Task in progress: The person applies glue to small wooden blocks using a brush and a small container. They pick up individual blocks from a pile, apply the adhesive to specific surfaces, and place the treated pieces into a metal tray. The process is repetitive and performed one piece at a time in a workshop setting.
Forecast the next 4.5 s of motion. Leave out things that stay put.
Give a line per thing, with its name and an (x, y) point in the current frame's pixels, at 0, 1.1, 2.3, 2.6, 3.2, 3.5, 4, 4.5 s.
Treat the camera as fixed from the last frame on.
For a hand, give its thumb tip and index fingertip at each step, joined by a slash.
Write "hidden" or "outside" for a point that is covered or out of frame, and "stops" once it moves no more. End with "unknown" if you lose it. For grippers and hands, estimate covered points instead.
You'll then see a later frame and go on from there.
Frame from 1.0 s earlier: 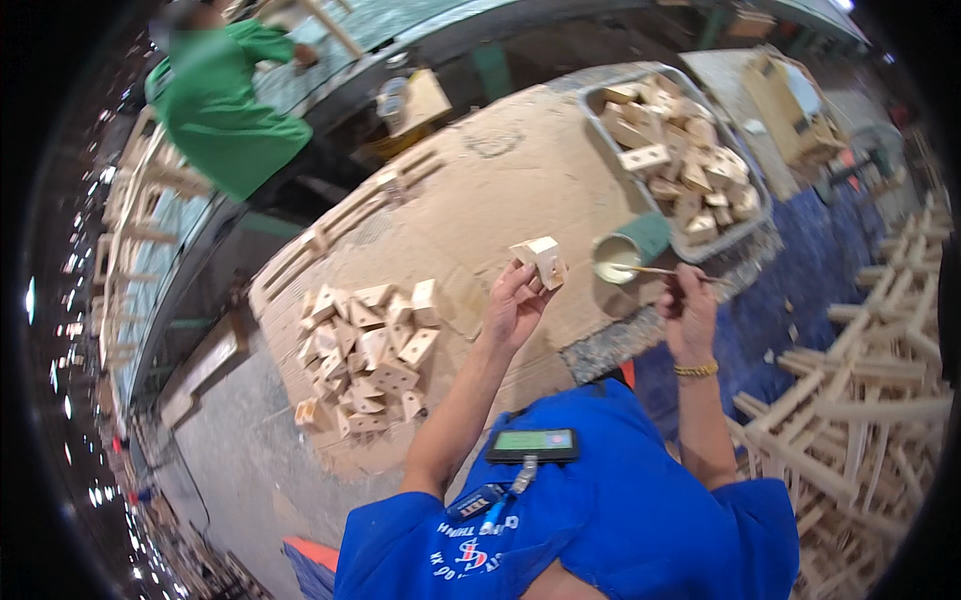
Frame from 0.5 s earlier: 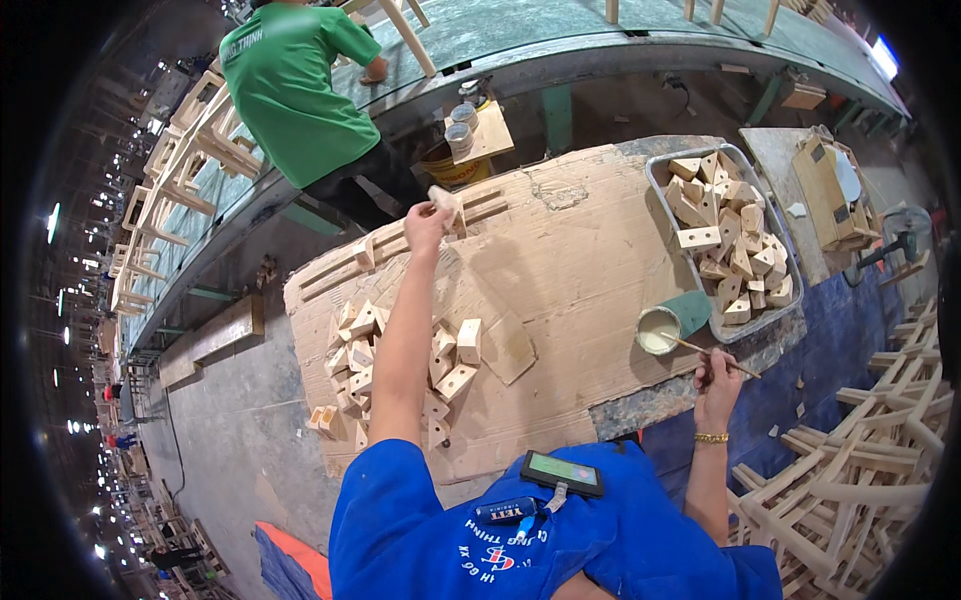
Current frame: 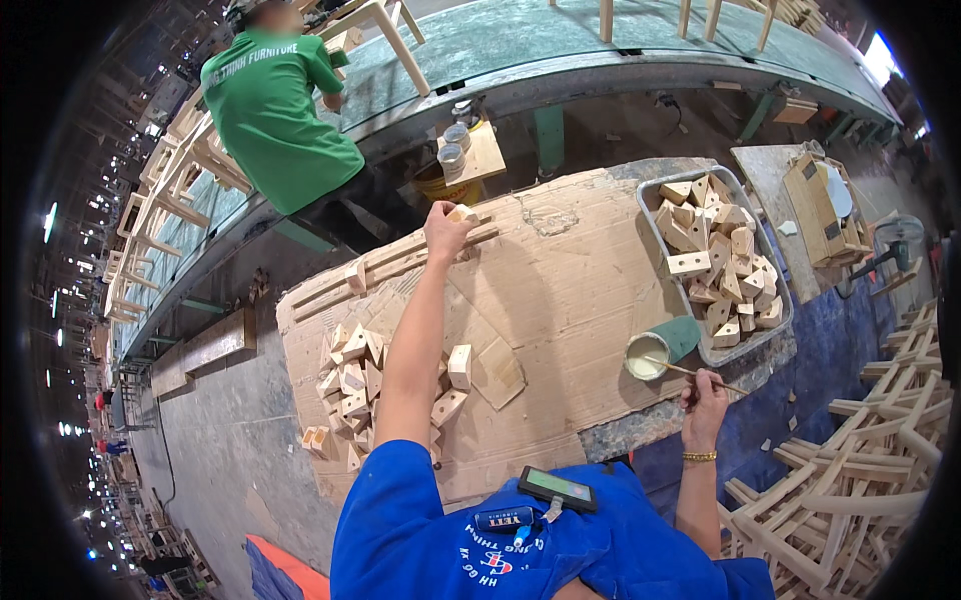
small wooden corner block: (461, 217) (460, 245) (460, 245) hidden hidden hidden hidden hidden
thin wooden glue brush: (691, 374) (660, 402) (723, 431) hidden hidden hidden hidden hidden
left hand: (472, 222)/(456, 208) (539, 390)/(525, 373) (788, 459)/(804, 441) (843, 348)/(849, 359) (878, 237)/(872, 229) (854, 192)/(852, 194) (859, 127)/(858, 128) (857, 116)/(856, 117)
right hand: (703, 370)/(702, 374) (665, 391)/(663, 388) (797, 437)/(797, 418) (870, 359)/(867, 342) (885, 344)/(881, 346) (888, 239)/(885, 237) (879, 185)/(875, 185) (884, 158)/(882, 160)

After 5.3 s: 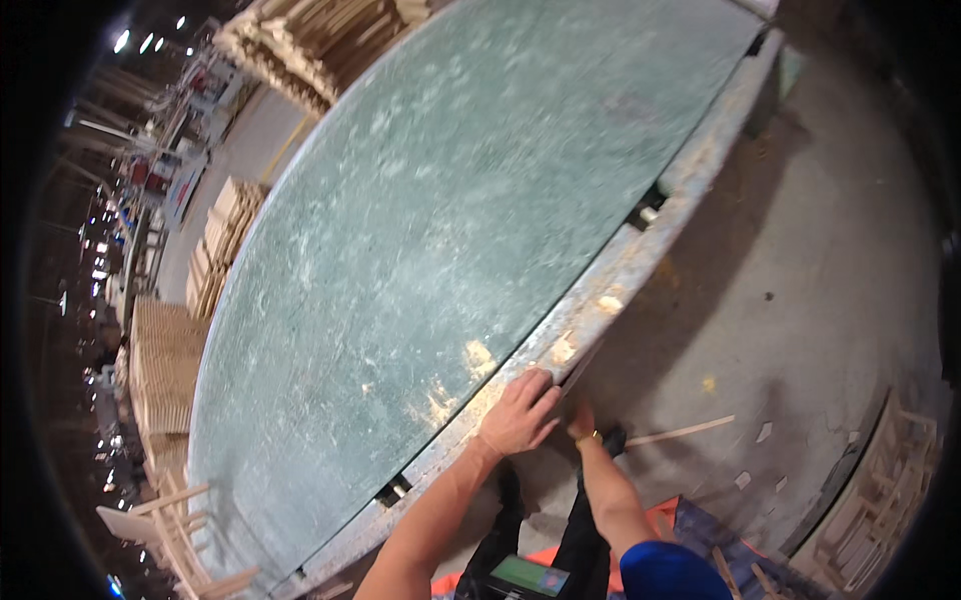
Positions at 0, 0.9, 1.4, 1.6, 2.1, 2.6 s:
left hand: (555, 420)/(558, 387) (555, 427)/(560, 400) (535, 430)/(540, 402) stops
right hand: (564, 401)/(567, 386) (562, 402)/(563, 389) (551, 402)/(555, 391) (588, 367)/(591, 364) (580, 357)/(576, 359) (579, 359)/(577, 355)

